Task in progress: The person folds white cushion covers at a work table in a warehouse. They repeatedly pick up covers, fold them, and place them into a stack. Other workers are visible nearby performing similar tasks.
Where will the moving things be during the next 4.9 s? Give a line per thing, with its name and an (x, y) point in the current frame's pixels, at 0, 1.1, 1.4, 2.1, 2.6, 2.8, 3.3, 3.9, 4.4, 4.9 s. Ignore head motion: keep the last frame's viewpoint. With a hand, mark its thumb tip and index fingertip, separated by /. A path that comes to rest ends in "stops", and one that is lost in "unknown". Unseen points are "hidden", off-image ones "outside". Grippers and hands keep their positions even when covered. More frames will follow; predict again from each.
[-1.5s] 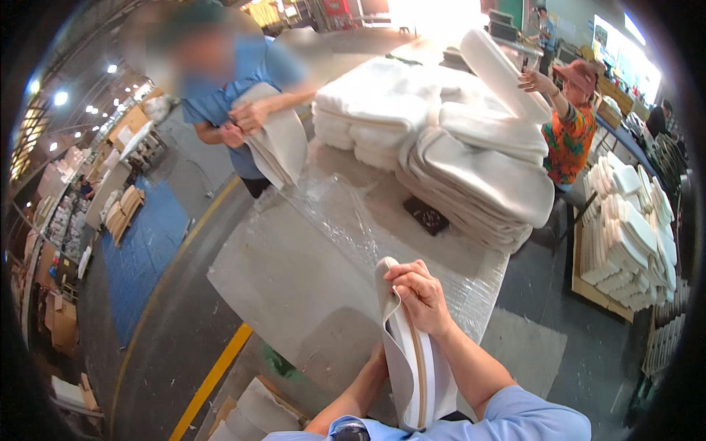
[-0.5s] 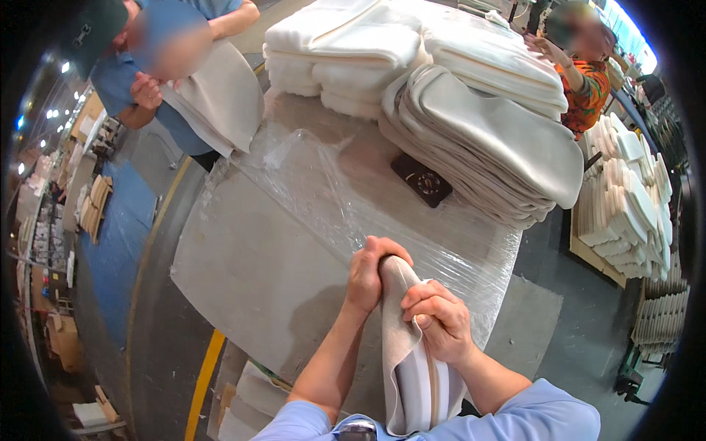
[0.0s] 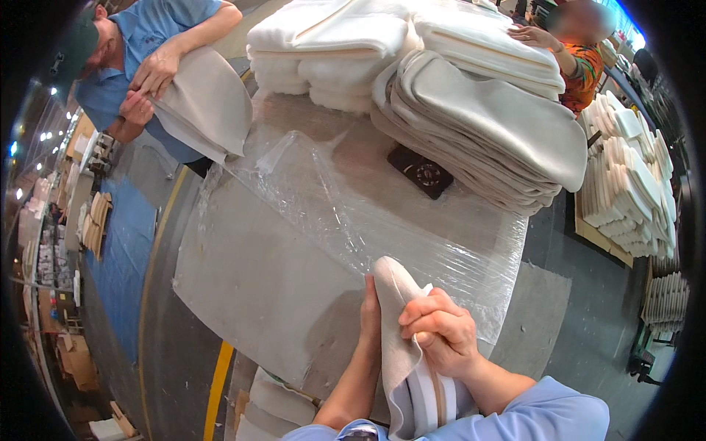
padded cushion in grey fabric cover: (414, 358) (411, 352) (414, 350) (420, 359) (408, 353) (412, 352) (401, 353) (396, 351) stops
left hand: (367, 277)/(400, 280) (352, 251)/(359, 218) (327, 243)/(347, 211) (450, 222)/(463, 202) (467, 277)/(468, 230) (391, 221)/(404, 204) (360, 231)/(383, 238) (345, 235)/(374, 240) stops
right hand: (409, 336)/(407, 336) (366, 235)/(353, 207) (383, 285)/(369, 251) (377, 306)/(374, 298) (377, 313)/(377, 305) (382, 308)/(378, 303) (368, 307)/(364, 307) stops

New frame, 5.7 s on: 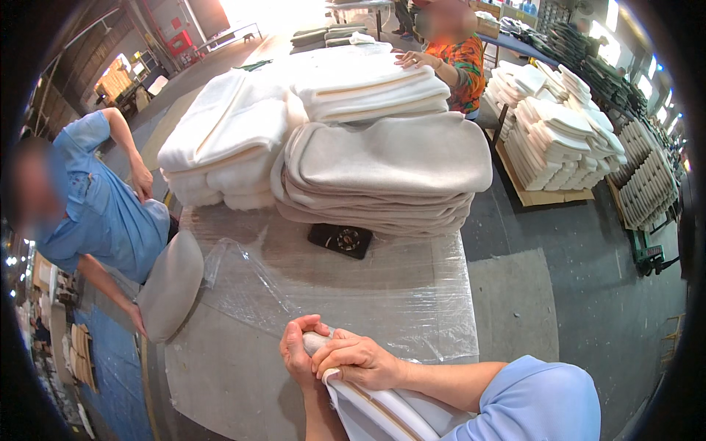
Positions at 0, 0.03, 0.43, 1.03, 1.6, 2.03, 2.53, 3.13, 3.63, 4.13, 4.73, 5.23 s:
padded cushion in grey fabric cover: (373, 402) (373, 402) (375, 404) (378, 402) (376, 405) (386, 401) (380, 400) (379, 397) (380, 400) (395, 387) (399, 384) (403, 378)
left hand: (288, 325)/(315, 320) (288, 325)/(315, 320) (297, 310)/(315, 307) (396, 331)/(396, 288) (384, 328)/(395, 287) (401, 327)/(398, 294) (394, 340)/(384, 297) (304, 318)/(320, 308) (310, 330)/(330, 331) (335, 331)/(311, 312) (350, 337)/(319, 325) (355, 331)/(327, 325)
right hand: (327, 378)/(323, 378) (327, 378)/(323, 378) (328, 378)/(325, 377) (337, 381)/(326, 374) (341, 378)/(330, 375) (350, 368)/(343, 367) (343, 375)/(331, 368) (339, 372)/(332, 373) (341, 376)/(335, 376) (307, 283)/(298, 300) (283, 306)/(280, 329) (312, 285)/(306, 315)

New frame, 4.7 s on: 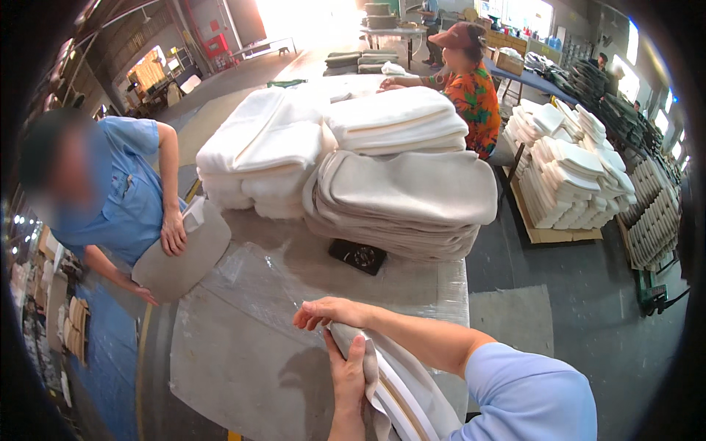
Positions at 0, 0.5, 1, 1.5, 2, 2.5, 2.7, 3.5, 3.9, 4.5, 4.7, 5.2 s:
padded cushion in grey fabric cover: (395, 386) (399, 383) (400, 392) (392, 383) (394, 378) (400, 387) (396, 388) (397, 385) (394, 388) (366, 400) (377, 405) (389, 417)
left hand: (358, 338)/(330, 327) (364, 332)/(337, 328) (362, 341)/(335, 328) (357, 340)/(328, 333) (357, 335)/(324, 330) (362, 334)/(325, 322) (335, 330)/(313, 319) (364, 291)/(339, 267) (362, 414)/(369, 400) outside outside outside/(311, 440)
right hand: (304, 304)/(296, 326) (329, 292)/(318, 319) (325, 326)/(311, 332) (348, 267)/(319, 285) (329, 304)/(311, 316) (330, 319)/(316, 324) (332, 323)/(317, 324) (391, 306)/(373, 293) (331, 302)/(324, 309) (336, 281)/(337, 289) (381, 275)/(375, 285) (445, 312)/(438, 317)

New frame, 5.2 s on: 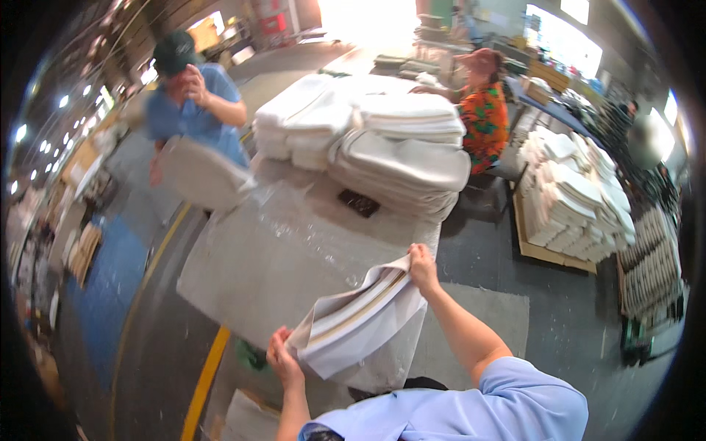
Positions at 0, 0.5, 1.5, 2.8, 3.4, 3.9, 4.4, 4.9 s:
padded cushion in grey fabric cover: (355, 318) (357, 312) (371, 315) (407, 320) (405, 322) (397, 327) (392, 322) (393, 327)
left hand: (273, 334)/(287, 326) (270, 348)/(278, 337) (284, 364)/(289, 354) (388, 359)/(374, 348) (375, 321)/(356, 320) (352, 340)/(350, 349) (348, 338)/(347, 345) (345, 347)/(342, 353)
right hand: (417, 244)/(412, 250) (403, 247)/(402, 252) (405, 257)/(407, 265) (417, 282)/(409, 261) (398, 278)/(397, 272) (382, 278)/(382, 284) (377, 271)/(382, 277) (378, 274)/(379, 277)

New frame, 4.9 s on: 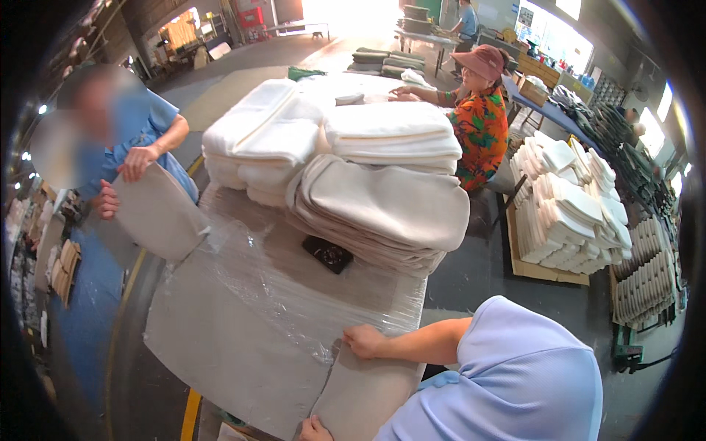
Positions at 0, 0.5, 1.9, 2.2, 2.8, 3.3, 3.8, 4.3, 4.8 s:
padded cushion in grey fabric cover: (364, 395) (366, 395) (345, 405) (343, 394) (259, 351) (360, 379) (355, 392) (364, 389) (365, 390)
left hand: (314, 414)/(312, 417) (347, 418)/(338, 405) outside outside/(266, 435) (242, 396)/(245, 386) (324, 382)/(326, 384) (319, 388)/(317, 388) (326, 388)/(323, 388) (323, 386)/(317, 395)
right hand: (345, 340)/(347, 341) (358, 392)/(348, 387) (369, 337)/(355, 340) (362, 408)/(338, 392) (339, 390)/(315, 345) (387, 395)/(380, 388) (375, 402)/(375, 401) (346, 360)/(343, 359) (338, 365)/(338, 359)

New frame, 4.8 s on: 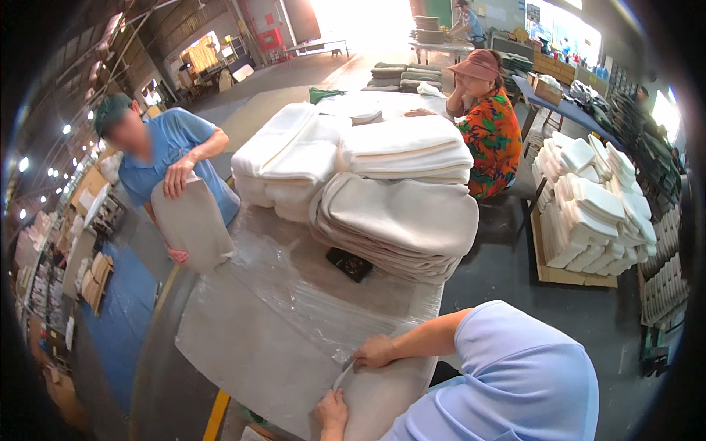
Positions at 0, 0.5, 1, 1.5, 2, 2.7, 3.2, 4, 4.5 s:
padded cushion in grey fabric cover: (381, 395) (383, 389) (383, 389) (391, 393) (394, 397) (378, 392) (355, 398) (312, 336) (391, 385)
left hand: (340, 389)/(334, 398) (333, 388)/(325, 393) (354, 434)/(332, 434) (348, 428)/(331, 436) (333, 426)/(329, 435) (311, 437)/(321, 430) (290, 432)/(304, 424) (289, 365)/(292, 357) (364, 371)/(358, 370)
right hand: (355, 370)/(356, 364) (351, 362)/(347, 350) (394, 358)/(411, 332) (392, 350)/(405, 324) (387, 334)/(400, 327) (394, 303)/(386, 324) (377, 367)/(363, 352) (355, 372)/(349, 331) (417, 406)/(416, 405)

